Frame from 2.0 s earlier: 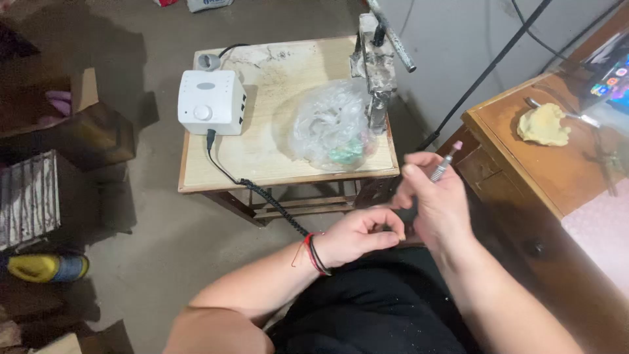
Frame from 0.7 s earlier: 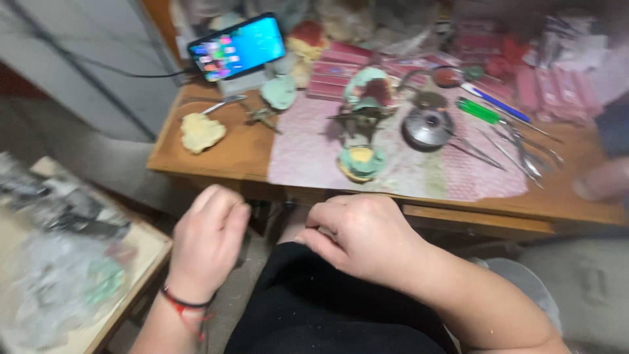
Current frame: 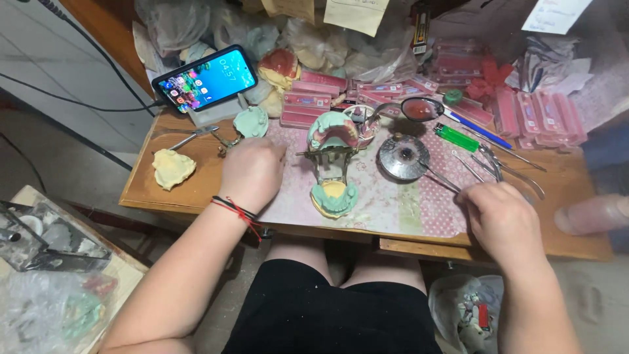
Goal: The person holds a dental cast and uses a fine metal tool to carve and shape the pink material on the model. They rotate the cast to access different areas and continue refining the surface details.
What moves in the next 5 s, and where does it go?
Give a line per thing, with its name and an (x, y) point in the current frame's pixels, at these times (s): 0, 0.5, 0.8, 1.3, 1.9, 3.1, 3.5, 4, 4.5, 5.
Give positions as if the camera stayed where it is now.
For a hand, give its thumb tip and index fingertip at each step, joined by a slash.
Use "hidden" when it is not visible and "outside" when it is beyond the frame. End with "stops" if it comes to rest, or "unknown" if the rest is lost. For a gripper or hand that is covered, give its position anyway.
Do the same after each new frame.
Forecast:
green dental casts on hinged metal articulator: (332, 157) (325, 156) (329, 152) (362, 183) (356, 187) stops
thin metal wax carving tool: (442, 180) (453, 182) (455, 173) (451, 164) (460, 137) (407, 176) (400, 183) (406, 188) (431, 190) (466, 144)
left hand: (274, 161)/(277, 162) (324, 169)/(334, 113) (340, 156)/(338, 111) (369, 193)/(371, 150) (360, 202)/(365, 168) (356, 200)/(363, 172) (358, 201)/(366, 171) (359, 201)/(366, 171) (358, 202)/(368, 171) (360, 202)/(371, 165)
right hand: (469, 201)/(462, 203) (444, 181)/(445, 169) (463, 167)/(441, 164) (464, 169)/(446, 163) (468, 135)/(457, 133) (425, 195)/(413, 191) (414, 204)/(402, 198) (417, 204)/(405, 201) (435, 201)/(426, 198) (476, 148)/(466, 144)

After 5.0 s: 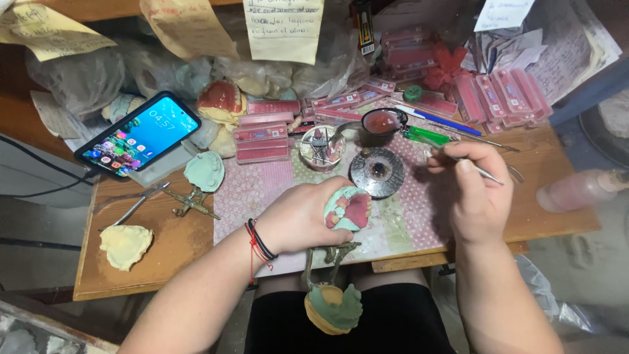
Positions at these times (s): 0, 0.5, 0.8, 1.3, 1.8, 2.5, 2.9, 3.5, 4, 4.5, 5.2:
green dental casts on hinged metal articulator: (344, 218) (228, 226) (181, 259) (195, 273) (279, 271) (301, 253) stops
thin metal wax carving tool: (454, 157) (422, 186) (427, 197) stops
left hand: (351, 239)/(354, 190) (244, 240)/(238, 188) (196, 276)/(189, 235) (208, 290)/(212, 236) (275, 299)/(299, 249) (302, 279)/(311, 242) (301, 281)/(303, 249) (299, 277)/(305, 241) stops
right hand: (465, 159)/(451, 153) (438, 194)/(432, 189) (345, 222)/(347, 216) (245, 212)/(246, 209) (339, 224)/(342, 205) (314, 254)/(312, 240) (310, 252)/(308, 240) (311, 256)/(311, 238) (311, 254)/(313, 244) (311, 253)/(312, 243) (310, 253)/(310, 239)

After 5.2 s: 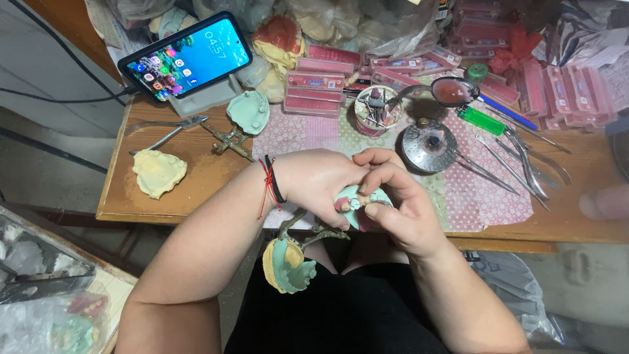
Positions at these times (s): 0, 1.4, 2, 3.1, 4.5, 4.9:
green dental casts on hinged metal articulator: (349, 210) (363, 242) (364, 252) (373, 219) (352, 211) (353, 212)
left hand: (348, 229)/(356, 197) (363, 242)/(372, 206) (356, 254)/(373, 212) (355, 164)/(398, 169) (343, 163)/(372, 147) (333, 169)/(347, 165)
right hand: (367, 208)/(368, 194) (387, 253)/(395, 219) (391, 261)/(408, 222) (368, 264)/(399, 145) (364, 235)/(391, 147) (369, 216)/(357, 173)

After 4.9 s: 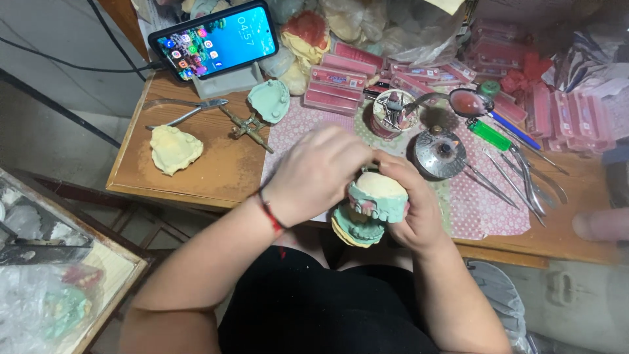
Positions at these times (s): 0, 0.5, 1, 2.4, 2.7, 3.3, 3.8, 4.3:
green dental casts on hinged metal articulator: (371, 204) (372, 199) (373, 199) (374, 198) (374, 198) (374, 200) (392, 196) (404, 207)
left hand: (356, 161)/(370, 158) (362, 210)/(364, 211) (364, 202)/(366, 208) (360, 206)/(362, 211) (361, 204)/(362, 213) (364, 206)/(363, 208) (370, 215)/(368, 153) (401, 225)/(436, 170)
right hand: (388, 208)/(378, 167) (379, 205)/(381, 163) (380, 207)/(381, 165) (383, 200)/(382, 163) (389, 199)/(382, 163) (389, 201)/(380, 165) (398, 194)/(410, 160) (409, 196)/(415, 148)

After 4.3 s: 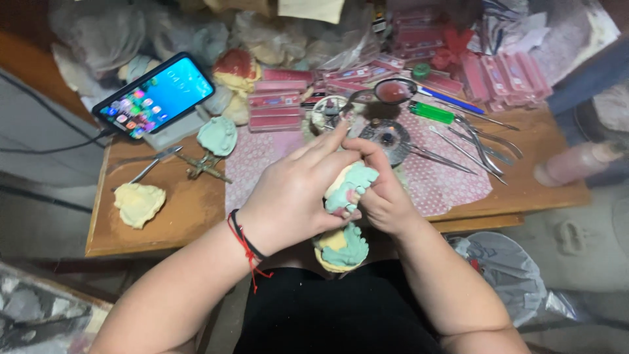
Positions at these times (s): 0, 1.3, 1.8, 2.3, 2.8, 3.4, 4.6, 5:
green dental casts on hinged metal articulator: (346, 202) (352, 172) stops
thin metal wax carving tool: (442, 160) (440, 145) (446, 140) (450, 110) (443, 137) (429, 156) (420, 178) (425, 176)
left hand: (349, 218)/(359, 161) (368, 193)/(352, 148) (356, 186)/(355, 148) stops
right hand: (348, 190)/(347, 145) (446, 139)/(429, 137) (458, 136)/(437, 131) (462, 103)/(448, 101) (458, 132)/(443, 131) (454, 151)/(437, 152) (428, 180)/(415, 178) (435, 177)/(422, 174)

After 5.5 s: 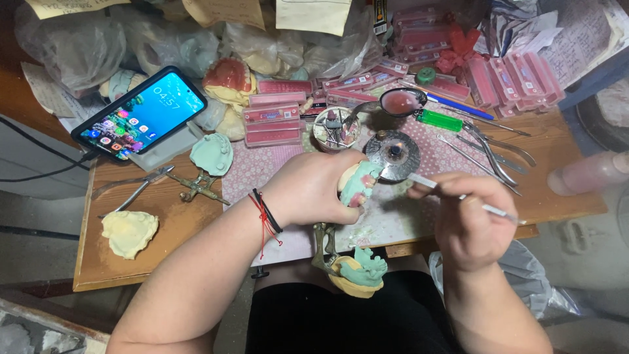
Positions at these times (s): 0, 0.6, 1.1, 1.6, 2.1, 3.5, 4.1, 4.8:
green dental casts on hinged metal articulator: (356, 197) (360, 202) (359, 207) (358, 206) (358, 206) (361, 207) stops
thin metal wax carving tool: (462, 199) (448, 156) (447, 158) (445, 212) (434, 235) (456, 219) (452, 203) (449, 208)
left hand: (359, 207)/(364, 164) (363, 219)/(375, 172) (360, 221)/(374, 173) (358, 220)/(371, 175) (357, 220)/(374, 173) (358, 221)/(372, 174) (361, 224)/(372, 183) (363, 222)/(371, 187)
right hand: (468, 195)/(446, 191) (464, 149)/(444, 150) (465, 151)/(444, 151) (479, 215)/(444, 212) (446, 245)/(425, 232) (464, 221)/(443, 215) (457, 199)/(440, 199) (452, 209)/(435, 204)

